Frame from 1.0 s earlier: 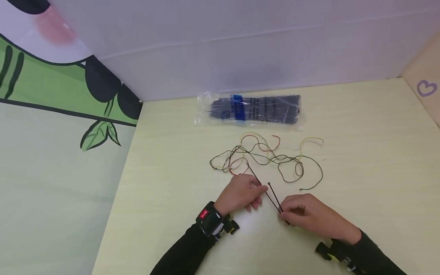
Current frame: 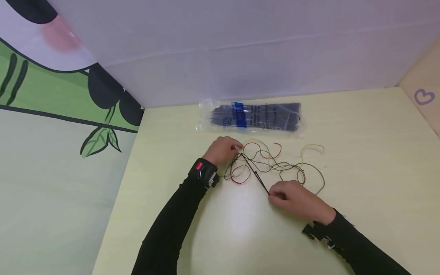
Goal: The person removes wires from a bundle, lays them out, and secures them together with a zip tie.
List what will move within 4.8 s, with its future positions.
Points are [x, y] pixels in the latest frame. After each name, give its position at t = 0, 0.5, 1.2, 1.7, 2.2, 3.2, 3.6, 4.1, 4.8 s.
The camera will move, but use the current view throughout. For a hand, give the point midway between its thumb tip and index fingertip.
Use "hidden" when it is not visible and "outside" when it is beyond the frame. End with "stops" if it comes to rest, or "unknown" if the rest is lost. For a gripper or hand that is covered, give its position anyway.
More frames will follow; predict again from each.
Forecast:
black zip tie: [261, 183] [256, 169] [246, 170] [243, 166] [245, 164] [245, 158] [245, 156] [247, 157] [249, 154]
bunch of thin colored wires: [269, 164] [269, 164] [269, 164] [256, 163] [248, 167] [251, 170] [252, 169] [255, 167] [257, 166]
left hand: [234, 150] [225, 150] [224, 143] [218, 140] [230, 143] [238, 148] [239, 147] [242, 151] [243, 154]
right hand: [269, 200] [258, 198] [244, 184] [241, 176] [242, 156] [245, 156] [244, 157] [247, 151] [252, 148]

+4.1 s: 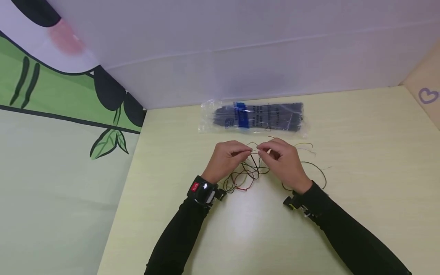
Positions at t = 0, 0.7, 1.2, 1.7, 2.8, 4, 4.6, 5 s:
black zip tie: [250, 158] [252, 156] [258, 147] [270, 143] [272, 178] [270, 134] [282, 145] [290, 143]
bunch of thin colored wires: [258, 169] [261, 167] [265, 166] [267, 166] [255, 167] [263, 168] [267, 167] [273, 165]
left hand: [245, 152] [246, 155] [240, 155] [236, 157] [238, 164] [247, 164] stops
right hand: [251, 152] [256, 149] [273, 138] [292, 131] [244, 159] [259, 169] [269, 165] [278, 165]

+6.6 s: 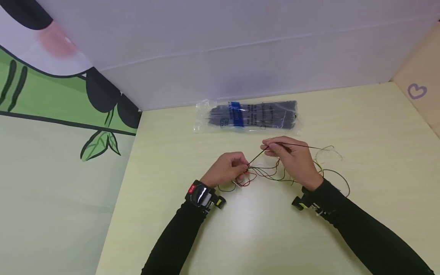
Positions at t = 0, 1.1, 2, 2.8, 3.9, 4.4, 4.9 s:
black zip tie: [283, 144] [286, 139] [280, 127] [258, 204] [233, 206] [224, 204] [228, 204]
bunch of thin colored wires: [272, 172] [274, 175] [273, 172] [252, 162] [260, 158] stops
left hand: [241, 169] [240, 168] [238, 163] [233, 162] [214, 159] [209, 158] [208, 157]
right hand: [261, 146] [264, 145] [258, 139] [247, 167] [282, 161] [287, 155] [288, 156]

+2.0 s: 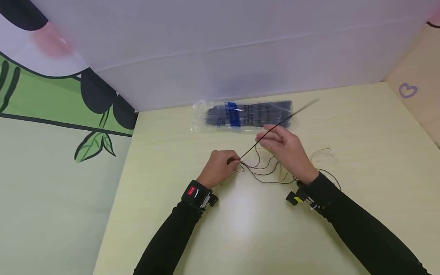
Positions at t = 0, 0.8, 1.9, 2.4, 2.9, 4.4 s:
black zip tie: [276, 126] [255, 203] [230, 205] [221, 203] [225, 204] hidden
bunch of thin colored wires: [269, 171] [249, 161] [256, 157] [256, 155] [258, 154] hidden
left hand: [235, 162] [230, 161] [211, 158] [206, 157] [205, 157] unknown
right hand: [254, 138] [243, 166] [278, 160] [283, 154] [284, 154] unknown

